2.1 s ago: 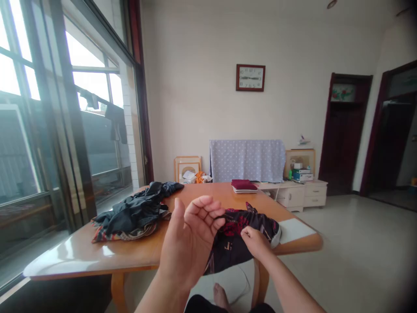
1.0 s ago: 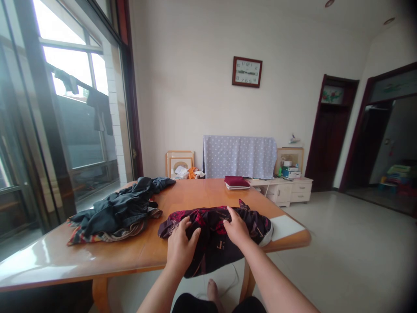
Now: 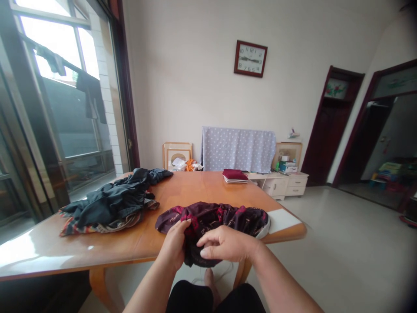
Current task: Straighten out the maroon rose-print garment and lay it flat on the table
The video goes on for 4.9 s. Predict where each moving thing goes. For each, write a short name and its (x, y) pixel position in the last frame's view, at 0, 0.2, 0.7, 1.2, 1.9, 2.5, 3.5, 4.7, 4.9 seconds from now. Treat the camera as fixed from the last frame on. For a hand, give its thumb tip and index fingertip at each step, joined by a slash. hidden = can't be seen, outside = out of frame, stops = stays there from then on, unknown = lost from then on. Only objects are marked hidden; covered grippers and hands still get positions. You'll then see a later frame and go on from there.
maroon rose-print garment: (214, 221) (208, 230) (210, 230) (214, 229) (209, 235) (204, 238) (202, 234) (194, 238) (197, 225)
left hand: (194, 219)/(196, 220) (184, 220)/(189, 219) (178, 221)/(181, 221) (203, 219)/(196, 210) (171, 212)/(175, 212) (184, 221)/(180, 222) (128, 223)/(125, 223) (139, 206)/(135, 204) (143, 189)/(139, 184)
right hand: (204, 257)/(196, 249) (218, 218)/(213, 217) (234, 215)/(234, 216) (246, 200)/(240, 201) (229, 209)/(229, 206) (208, 222)/(211, 232) (226, 217)/(227, 211) (227, 191)/(225, 194) (244, 173)/(242, 174)

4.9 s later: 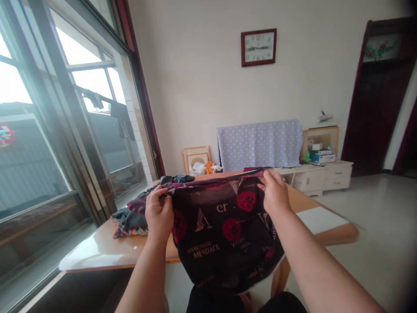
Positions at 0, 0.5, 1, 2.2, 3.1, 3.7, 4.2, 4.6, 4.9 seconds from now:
maroon rose-print garment: (223, 228) (226, 201) (226, 234) (223, 231) (216, 232) (222, 225) (235, 227) (235, 233) (237, 234)
left hand: (170, 196)/(167, 191) (183, 155)/(173, 147) (189, 208)/(184, 210) (207, 210)/(213, 210) (193, 213)/(188, 207) (194, 213)/(189, 207) (206, 214)/(198, 204) (218, 213)/(210, 202) (230, 214)/(226, 205)
right hand: (266, 172)/(264, 172) (271, 143)/(266, 146) (260, 207)/(265, 218) (242, 222)/(238, 210) (230, 222)/(226, 211) (267, 185)/(267, 184) (304, 192)/(307, 190) (268, 206)/(269, 198) (257, 209)/(253, 212)

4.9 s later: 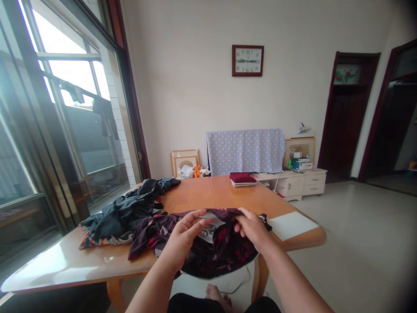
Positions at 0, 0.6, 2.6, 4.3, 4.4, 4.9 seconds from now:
maroon rose-print garment: (214, 242) (214, 243) (210, 230) (195, 192) (196, 197) (199, 215)
left hand: (206, 221)/(205, 212) (188, 222)/(187, 215) (174, 193)/(174, 194) (154, 165)/(160, 165) (156, 170)/(161, 172) (174, 177)/(176, 177)
right hand: (235, 215)/(232, 218) (273, 205)/(271, 205) (267, 202)/(267, 198) (238, 169)/(241, 163) (238, 174)/(240, 172) (224, 186)/(222, 180)

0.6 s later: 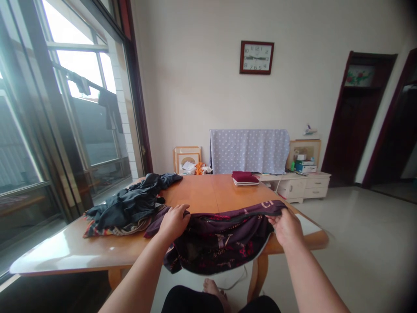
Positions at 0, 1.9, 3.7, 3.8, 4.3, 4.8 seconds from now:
maroon rose-print garment: (215, 240) (213, 227) (200, 188) (200, 194) (202, 212) (216, 191)
left hand: (190, 218)/(189, 211) (178, 188)/(177, 189) (161, 159)/(165, 159) (162, 165)/(166, 167) (179, 172)/(181, 173) (200, 200)/(197, 181)
right hand: (277, 206)/(275, 206) (271, 203)/(271, 199) (244, 168)/(247, 161) (244, 173)/(245, 171) (229, 184)/(227, 178) (236, 156)/(236, 156)

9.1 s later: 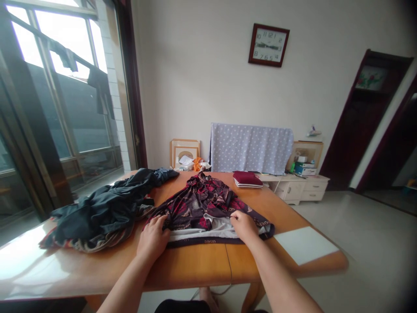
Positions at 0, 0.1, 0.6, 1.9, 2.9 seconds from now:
left hand: (165, 230)/(166, 216) (166, 229)/(166, 216) (164, 228)/(164, 217) (149, 222)/(143, 215) (173, 243)/(171, 227)
right hand: (234, 217)/(233, 214) (248, 210)/(247, 208) (278, 219)/(278, 217) (274, 222)/(275, 216) (264, 243)/(261, 227)

